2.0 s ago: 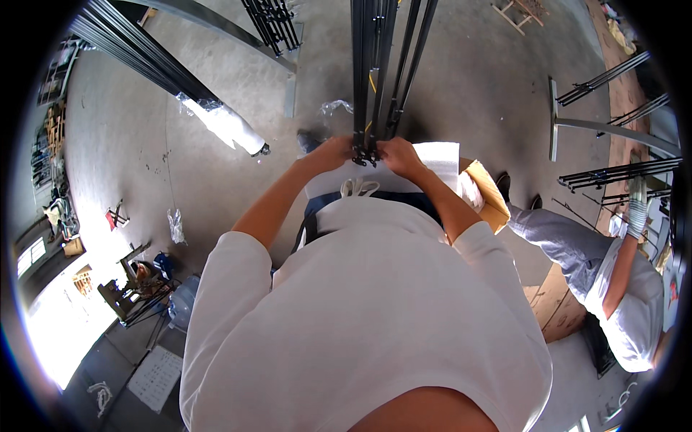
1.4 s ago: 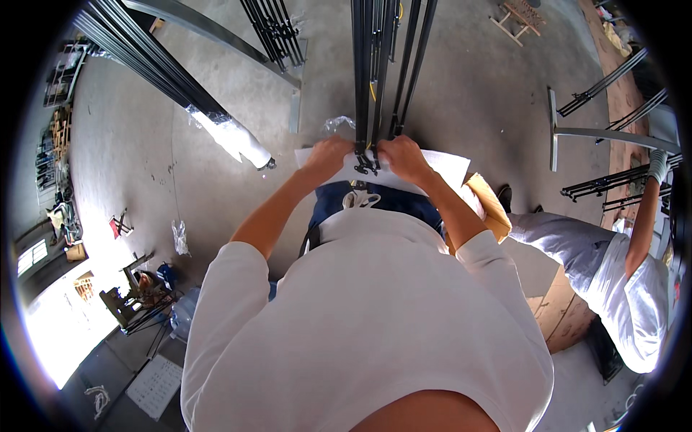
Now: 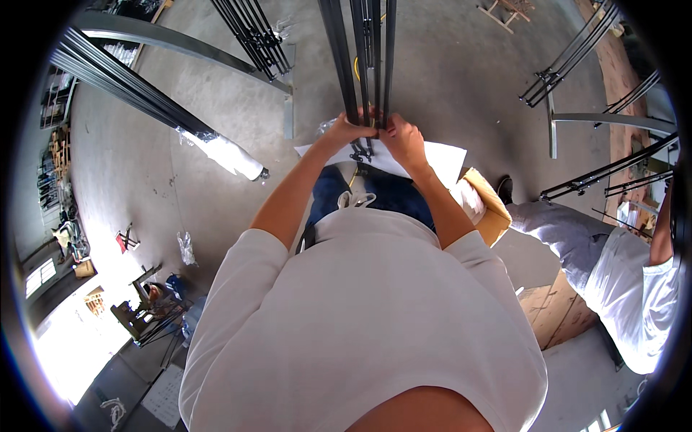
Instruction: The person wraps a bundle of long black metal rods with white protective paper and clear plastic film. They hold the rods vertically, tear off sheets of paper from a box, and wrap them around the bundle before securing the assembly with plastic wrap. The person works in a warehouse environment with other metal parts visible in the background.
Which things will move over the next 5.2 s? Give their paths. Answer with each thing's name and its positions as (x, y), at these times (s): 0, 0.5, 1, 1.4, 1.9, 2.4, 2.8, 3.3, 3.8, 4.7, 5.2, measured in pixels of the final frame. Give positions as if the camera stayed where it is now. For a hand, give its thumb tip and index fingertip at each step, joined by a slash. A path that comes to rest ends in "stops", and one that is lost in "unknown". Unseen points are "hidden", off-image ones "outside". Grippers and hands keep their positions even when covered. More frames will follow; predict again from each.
bundle of long black metal rods: (359, 49) outside (365, 34) (370, 47) (367, 51) (368, 61) (362, 63) (359, 69) (363, 70) (352, 64) (348, 60)
white protective wrapping sheet: (381, 158) (389, 165) (389, 165) (394, 174) (388, 180) (386, 184) (382, 184) (380, 185) (383, 185) (400, 174) (404, 168)
left hand: (375, 132)/(379, 115) (368, 134)/(371, 127) (378, 141)/(383, 129) (380, 145)/(397, 129) (383, 148)/(397, 136) (375, 154)/(400, 137) (377, 162)/(397, 143) (372, 161)/(395, 146) (378, 162)/(394, 154) (380, 163)/(399, 157) (377, 165)/(398, 159)
right hand: (383, 131)/(388, 125) (393, 128)/(397, 126) (397, 136)/(394, 126) (393, 165)/(400, 167) (388, 178)/(391, 185) (384, 170)/(395, 166) (380, 173)/(383, 176) (377, 175)/(384, 178) (382, 178)/(387, 179) (414, 163)/(418, 164) (400, 163)/(402, 161)

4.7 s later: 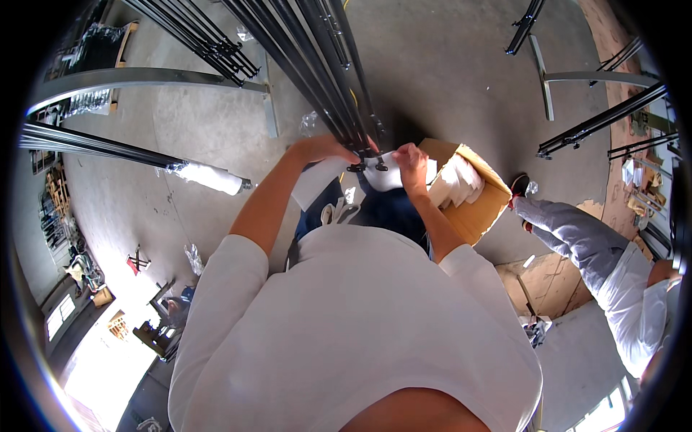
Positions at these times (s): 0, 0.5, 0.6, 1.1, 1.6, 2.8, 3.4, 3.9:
bundle of long black metal rods: (305, 63) (298, 60) (299, 62) (262, 67) (260, 59) (290, 57) (317, 31) (314, 35)
white protective wrapping sheet: (374, 175) (375, 170) (374, 171) (360, 187) (371, 184) (311, 186) (361, 164) (350, 178)
left hand: (353, 164)/(373, 154) (349, 168)/(371, 158) (346, 168)/(368, 156) (363, 136)/(373, 131) (378, 154)/(388, 153) (315, 158)/(323, 146) (305, 164)/(308, 160) (301, 174)/(304, 161)
right hand: (394, 154)/(399, 154) (377, 159)/(380, 156) (373, 157)/(375, 155) (359, 162)/(358, 161) (385, 177)/(384, 177) (347, 142)/(347, 138) (348, 154)/(344, 143) (341, 160)/(328, 143)

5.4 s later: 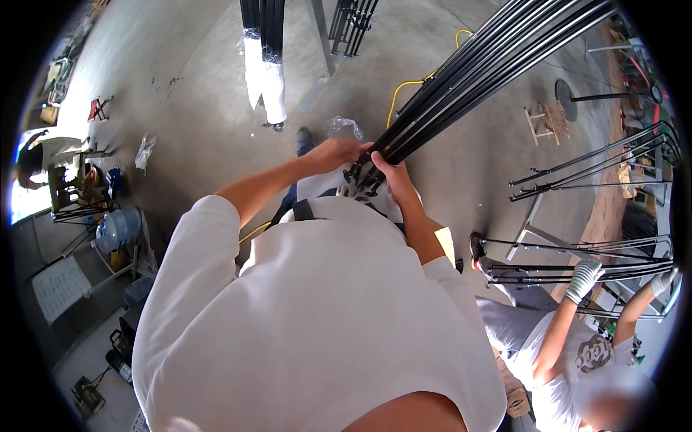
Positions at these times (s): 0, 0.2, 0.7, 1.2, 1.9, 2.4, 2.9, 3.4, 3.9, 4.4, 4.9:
bundle of long black metal rods: (465, 78) (466, 76) (468, 82) (462, 77) (488, 72) (528, 118) (472, 19) outside outside outside outside
white protective wrapping sheet: (351, 186) (346, 184) (346, 184) (376, 186) (376, 192) (414, 218) (388, 204) (398, 198) (400, 193) (396, 187) (411, 195)
left hand: (356, 157)/(356, 155) (355, 155)/(356, 153) (361, 146)/(359, 149) (377, 169)/(375, 140) (389, 183)/(411, 167) (421, 207)/(436, 197) (386, 190)/(402, 178) (372, 171)/(392, 160) (379, 160)/(386, 154) (374, 151)/(380, 145) (382, 156)/(389, 150)
right hand: (370, 155)/(366, 150) (373, 152)/(368, 154) (378, 151)/(373, 152) (391, 143)/(383, 143) (418, 194)/(409, 178) (431, 211)/(433, 207) (399, 192)/(399, 186) (395, 175)/(394, 174) (392, 169)/(393, 172) (382, 160)/(382, 161) (391, 163)/(394, 163)

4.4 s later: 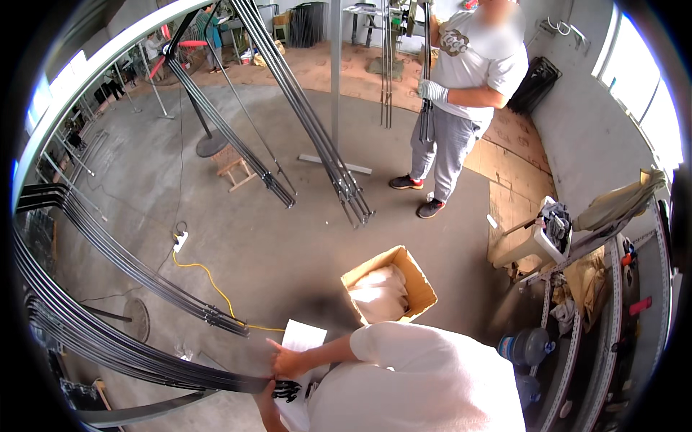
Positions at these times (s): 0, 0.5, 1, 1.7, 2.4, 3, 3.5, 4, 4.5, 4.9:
bundle of long black metal rods: (114, 340) (101, 323) (104, 329) (110, 337) (186, 358) (208, 372) (217, 373) (220, 373) (220, 370) (218, 366)
white protective wrapping sheet: (301, 356) (303, 343) (304, 344) (301, 347) (286, 342) (290, 359) (282, 412) (289, 426) (298, 407) (294, 398)
left hand: (273, 384)/(268, 378) (275, 378)/(270, 371) (274, 379)/(269, 373) (274, 380)/(270, 373) (280, 384)/(272, 377) (278, 387)/(272, 384) (280, 403)/(252, 392) (281, 418)/(273, 412) (282, 407)/(283, 398) (278, 402)/(280, 393)
right hand: (280, 374)/(282, 372) (280, 368)/(279, 365) (280, 368)/(278, 364) (282, 369)/(282, 366) (280, 366)/(280, 369) (303, 384)/(298, 375) (292, 400)/(284, 396) (295, 401)/(282, 399) (298, 386)/(284, 386) (311, 389)/(292, 381)

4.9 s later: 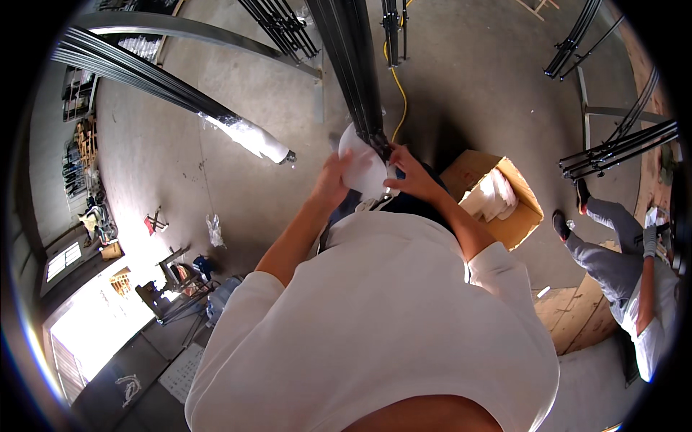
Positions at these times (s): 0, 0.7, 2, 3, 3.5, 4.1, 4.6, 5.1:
bundle of long black metal rods: (351, 59) (375, 64) (318, 38) (310, 57) (324, 46) outside outside outside
white protective wrapping sheet: (363, 164) (360, 156) (348, 145) (337, 146) (321, 163) (331, 165) (315, 166) (334, 157)
left hand: (350, 150)/(360, 145) (375, 148)/(381, 127) (359, 145)/(354, 141) (337, 138)/(330, 124) (342, 138)/(334, 125) (343, 150)/(351, 131) (346, 136)/(345, 121) (351, 129)/(349, 119)
right hand: (385, 178)/(384, 152) (398, 148)/(399, 145) (342, 144)/(349, 130) (348, 136)/(343, 129) (356, 120)/(345, 125) (345, 136)/(342, 125) unknown

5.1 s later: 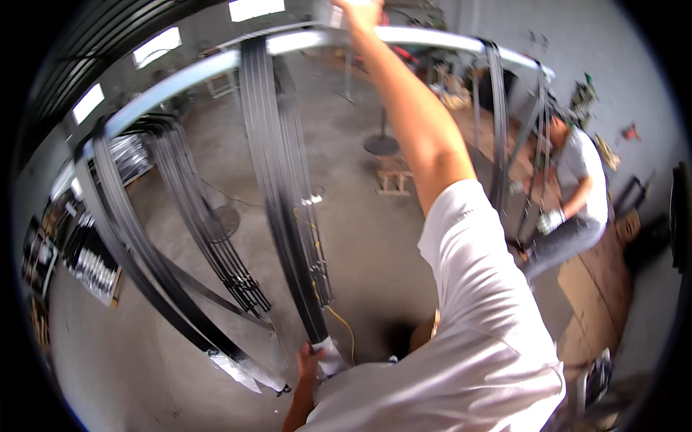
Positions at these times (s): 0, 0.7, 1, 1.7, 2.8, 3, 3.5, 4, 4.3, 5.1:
bundle of long black metal rods: (276, 194) (307, 267) (310, 284) (339, 279) stops
white protective wrapping sheet: (329, 356) (330, 357) (327, 357) (360, 355) stops
roll of clear plastic film: (337, 11) (342, 351) (336, 356) (350, 360) (371, 349) (369, 349) (383, 343) (368, 350) (367, 352) (374, 335)
left hand: (325, 348)/(320, 342) (326, 351)/(317, 343) (333, 363)/(322, 350) (343, 355)/(345, 354) (355, 355)/(355, 343) (358, 358)/(360, 350) (353, 356)/(351, 357) (363, 359)/(359, 343) (357, 347)/(357, 347) (337, 331)/(345, 337)
right hand: (335, 2)/outside (353, 346)/(342, 342) (350, 356)/(343, 341) (354, 367)/(365, 340) (373, 341)/(390, 331) (371, 341)/(388, 333) (390, 333)/(400, 329) (378, 341)/(380, 333) (376, 344)/(374, 338) (370, 341)/(394, 318)

